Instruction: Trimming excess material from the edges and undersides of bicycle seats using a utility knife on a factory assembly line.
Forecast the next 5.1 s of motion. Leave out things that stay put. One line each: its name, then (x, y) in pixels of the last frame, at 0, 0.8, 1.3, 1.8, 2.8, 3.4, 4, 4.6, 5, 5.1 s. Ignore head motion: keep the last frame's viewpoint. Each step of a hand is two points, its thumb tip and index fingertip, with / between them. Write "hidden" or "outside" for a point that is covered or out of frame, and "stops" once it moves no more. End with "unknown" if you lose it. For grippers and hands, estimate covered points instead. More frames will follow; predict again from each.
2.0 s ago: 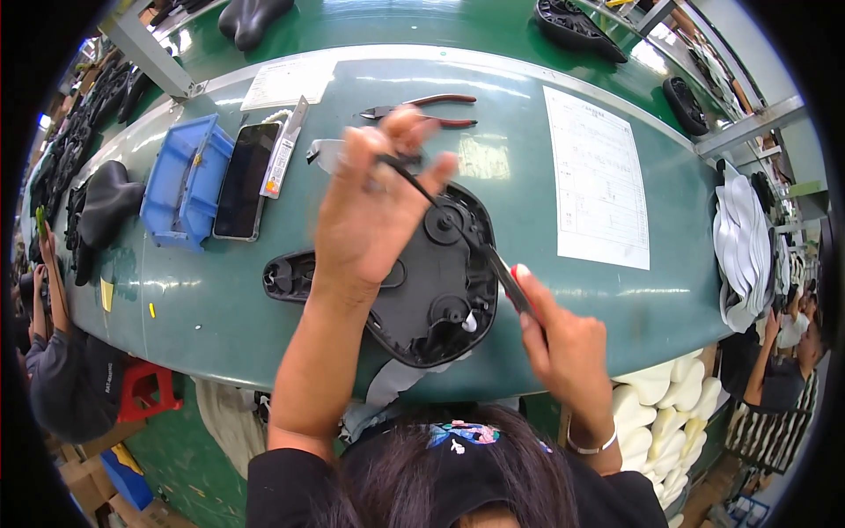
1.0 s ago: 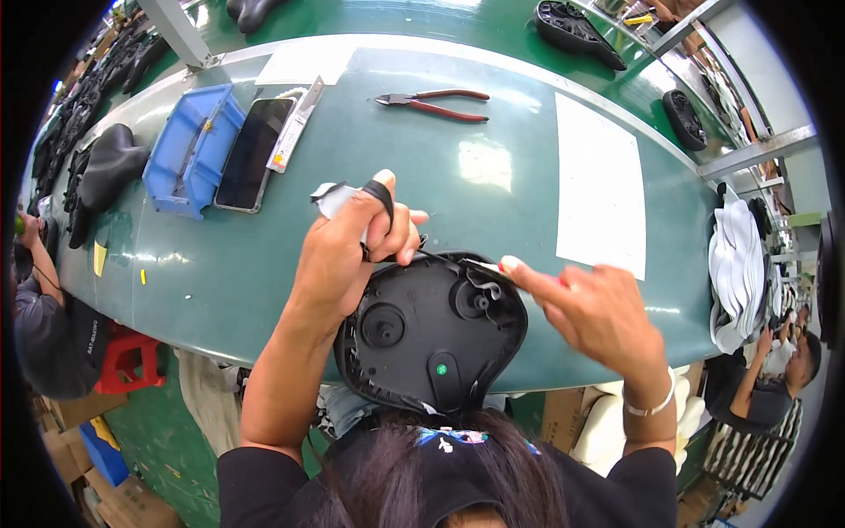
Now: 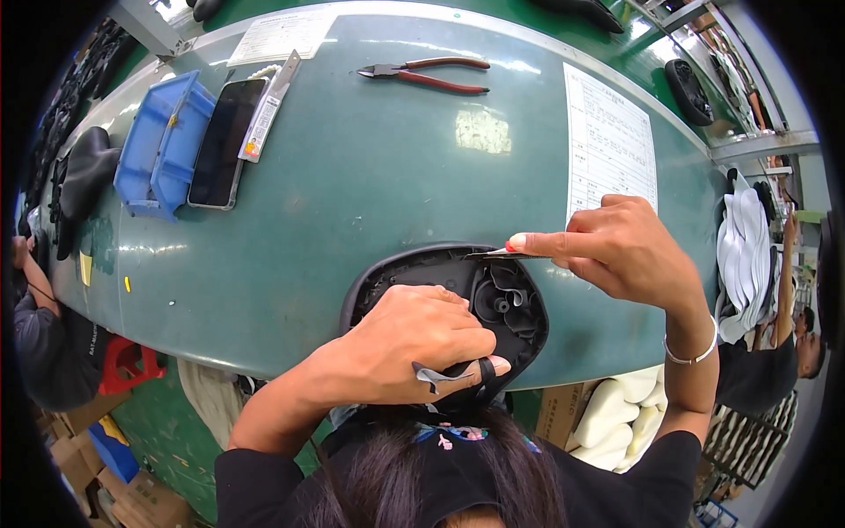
red utility knife: (512, 251) (548, 322) (538, 375) (614, 287) (541, 22) (544, 256) (530, 337) (519, 231) (514, 260) (516, 289)
black bicycle seat: (445, 323) (438, 349) (425, 330) outside outside stops
black bicycle seat: (584, 11) (584, 11) (584, 11) (584, 11) outside (456, 242) (414, 287) (412, 347) (441, 323) (439, 316)
black and grey strip of seat cover: (456, 375) (485, 314) (225, 161) (434, 192) hidden hidden hidden hidden hidden hidden
black and grey strip of seat cover: hidden hidden hidden hidden hidden hidden (493, 269) (468, 247) (446, 247) (441, 227)
left hand: (485, 367)/(460, 355) (502, 331)/(492, 294) (163, 122)/(193, 139) (466, 245)/(452, 224) (437, 113)/(455, 125) (445, 145)/(435, 139) (375, 219)/(356, 189) (457, 280)/(457, 223) (467, 250)/(439, 264) (433, 197)/(432, 226)
right hand: (569, 261)/(521, 240) (571, 359)/(558, 315) (535, 401)/(551, 352) (604, 293)/(621, 267) (525, 24)/(528, 14) (562, 282)/(565, 238) (527, 366)/(541, 316) (490, 281)/(511, 205) (540, 298)/(521, 249) (538, 330)/(524, 281)

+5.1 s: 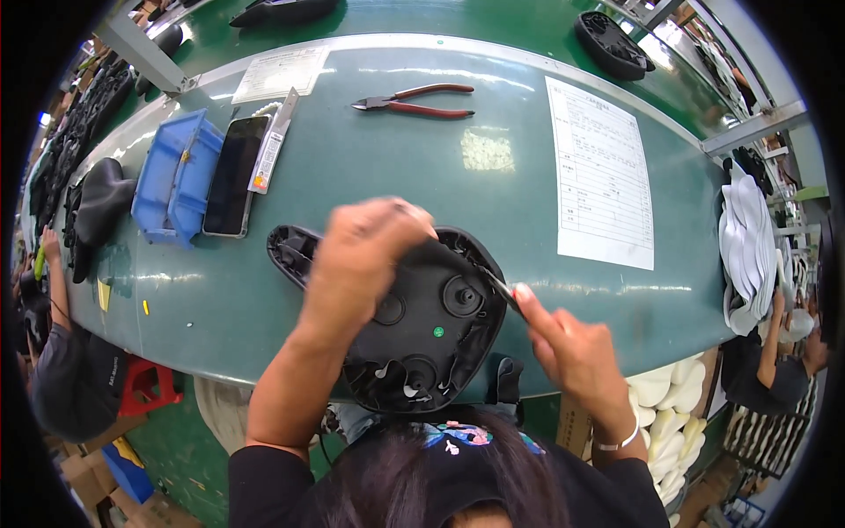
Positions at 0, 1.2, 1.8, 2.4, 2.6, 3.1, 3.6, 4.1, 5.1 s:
red utility knife: (512, 300) (494, 232) (485, 249) (521, 313) (504, 293) (508, 335) (534, 345) (514, 331) (494, 318)
black bicycle seat: (416, 317) (420, 259) (419, 345) (413, 342) (416, 350) (398, 343) (432, 364) (420, 365) (416, 337)
black and grey strip of seat cover: (436, 247) (442, 187) (391, 247) (413, 283) (428, 321) (270, 249) (197, 250) (456, 294) (355, 308)
left hand: (421, 219)/(423, 245) (438, 219)/(423, 213) (372, 232)/(390, 258) (397, 291)/(385, 280) (422, 332)/(402, 329) (212, 243)/(252, 270) (92, 219)/(99, 228) (470, 313)/(450, 285) (332, 289)/(349, 311)
right hand: (538, 338)/(518, 291) (529, 261)/(502, 215) (545, 270)/(501, 243) (563, 342)/(528, 302) (550, 325)/(515, 275) (546, 373)/(518, 324) (551, 375)/(541, 329) (542, 357)/(517, 312) (516, 346)/(511, 301)

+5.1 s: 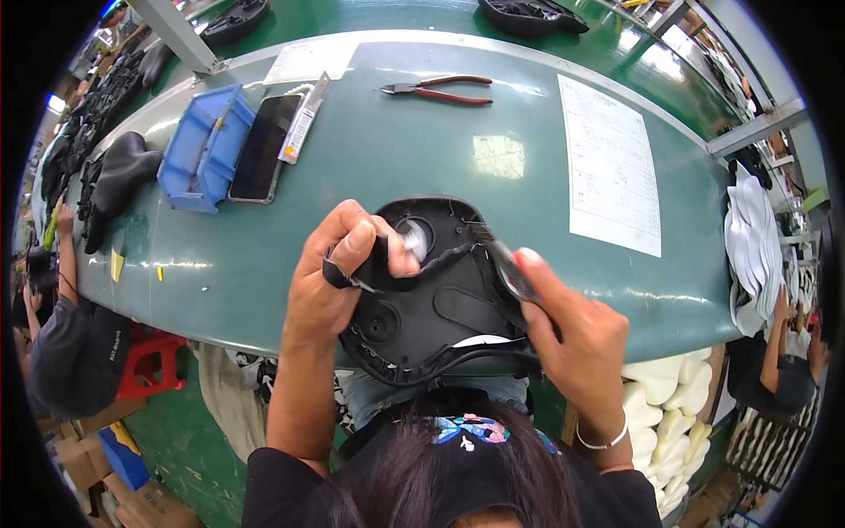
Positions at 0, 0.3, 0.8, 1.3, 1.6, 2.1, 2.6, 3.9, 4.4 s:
red utility knife: (511, 275) (500, 303) (498, 228) (599, 142) (560, 130) (514, 43) (478, 15) (540, 247) (566, 240)
black bicycle seat: (433, 297) (415, 305) (433, 302) outside outside stops
black bicycle seat: (528, 16) (528, 16) (528, 16) (528, 16) (528, 16) (528, 16) outside (435, 193) (409, 261)
black and grey strip of seat cover: (376, 264) (258, 309) hidden hidden hidden hidden hidden hidden hidden
left hand: (362, 225)/(374, 253) (190, 242)/(216, 264) (385, 309)/(372, 267) (437, 8)/(452, 6) unknown
right hand: (531, 306)/(528, 253) (532, 331)/(517, 279) (487, 274)/(491, 199) (579, 149)/(585, 138) (544, 131)/(545, 132) (495, 46)/(502, 43) (465, 20)/(472, 12) (553, 283)/(537, 235) (537, 272)/(573, 215)

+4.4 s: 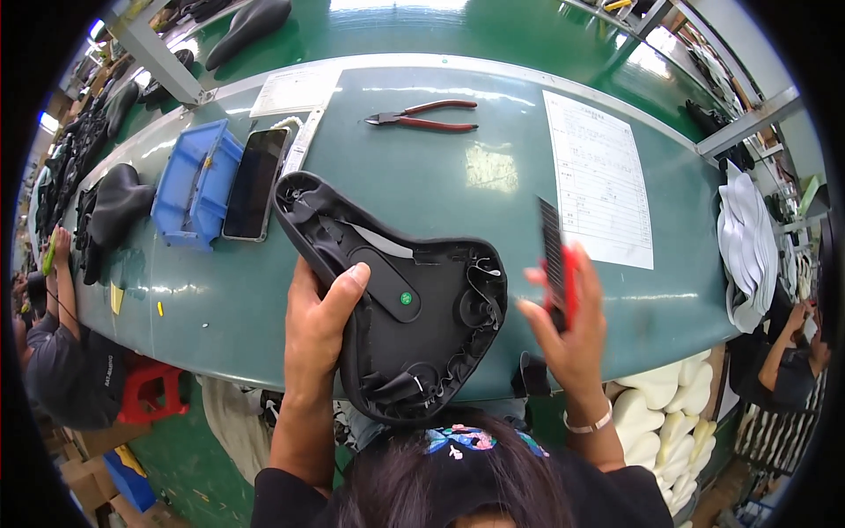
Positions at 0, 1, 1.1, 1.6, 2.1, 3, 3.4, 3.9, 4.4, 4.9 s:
red utility knife: (557, 271) (510, 287) (508, 312) (500, 289) (501, 271) (528, 288) (505, 297) (527, 371) (521, 344) (523, 359)
black bicycle seat: (403, 306) (422, 298) (429, 287) (403, 279) (404, 263) (441, 331) (415, 352) (417, 368) (430, 367) (427, 354)
black and grey strip of seat cover: (483, 293) (408, 184) (370, 193) (285, 190) (377, 148) (397, 256) (359, 232) (112, 310) (470, 319) (263, 245)
left hand: (358, 266)/(354, 247) (422, 188)/(430, 206) (333, 158)/(365, 171) (226, 152)/(256, 160) (400, 170)/(385, 190) (403, 248)/(383, 231) (362, 158)/(373, 206) (111, 219)/(143, 226) (482, 330)/(476, 307) (228, 220)/(241, 212)
right hand: (529, 303)/(563, 245) (529, 330)/(518, 281) (525, 354)/(522, 302) (525, 318)/(510, 272) (531, 303)/(512, 259) (570, 317)/(537, 272) (550, 325)/(514, 289) (533, 392)/(539, 344) (543, 374)/(534, 332) (538, 397)/(536, 349)

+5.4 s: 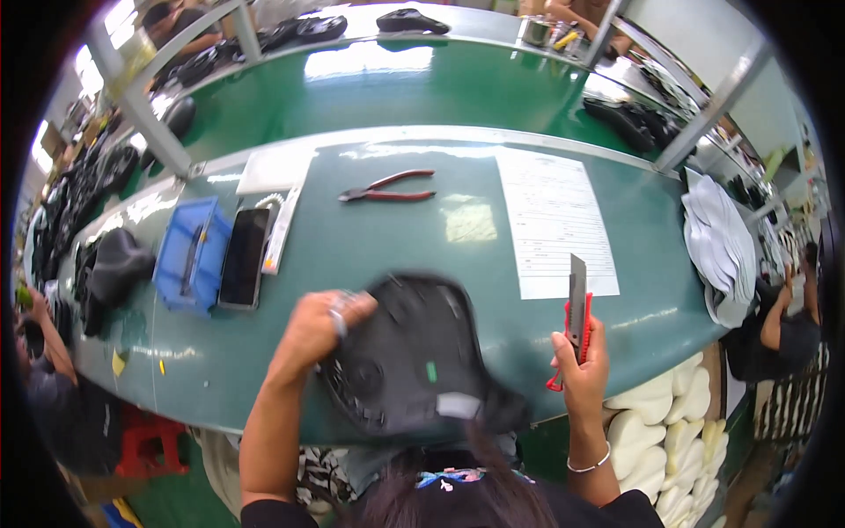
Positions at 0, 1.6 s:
red utility knife: (574, 323) (626, 141)
black bicycle seat: (412, 359) (354, 48)
left hand: (367, 309)/(354, 321) (498, 262)/(492, 262)
right hand: (551, 336)/(565, 315) (618, 137)/(623, 133)

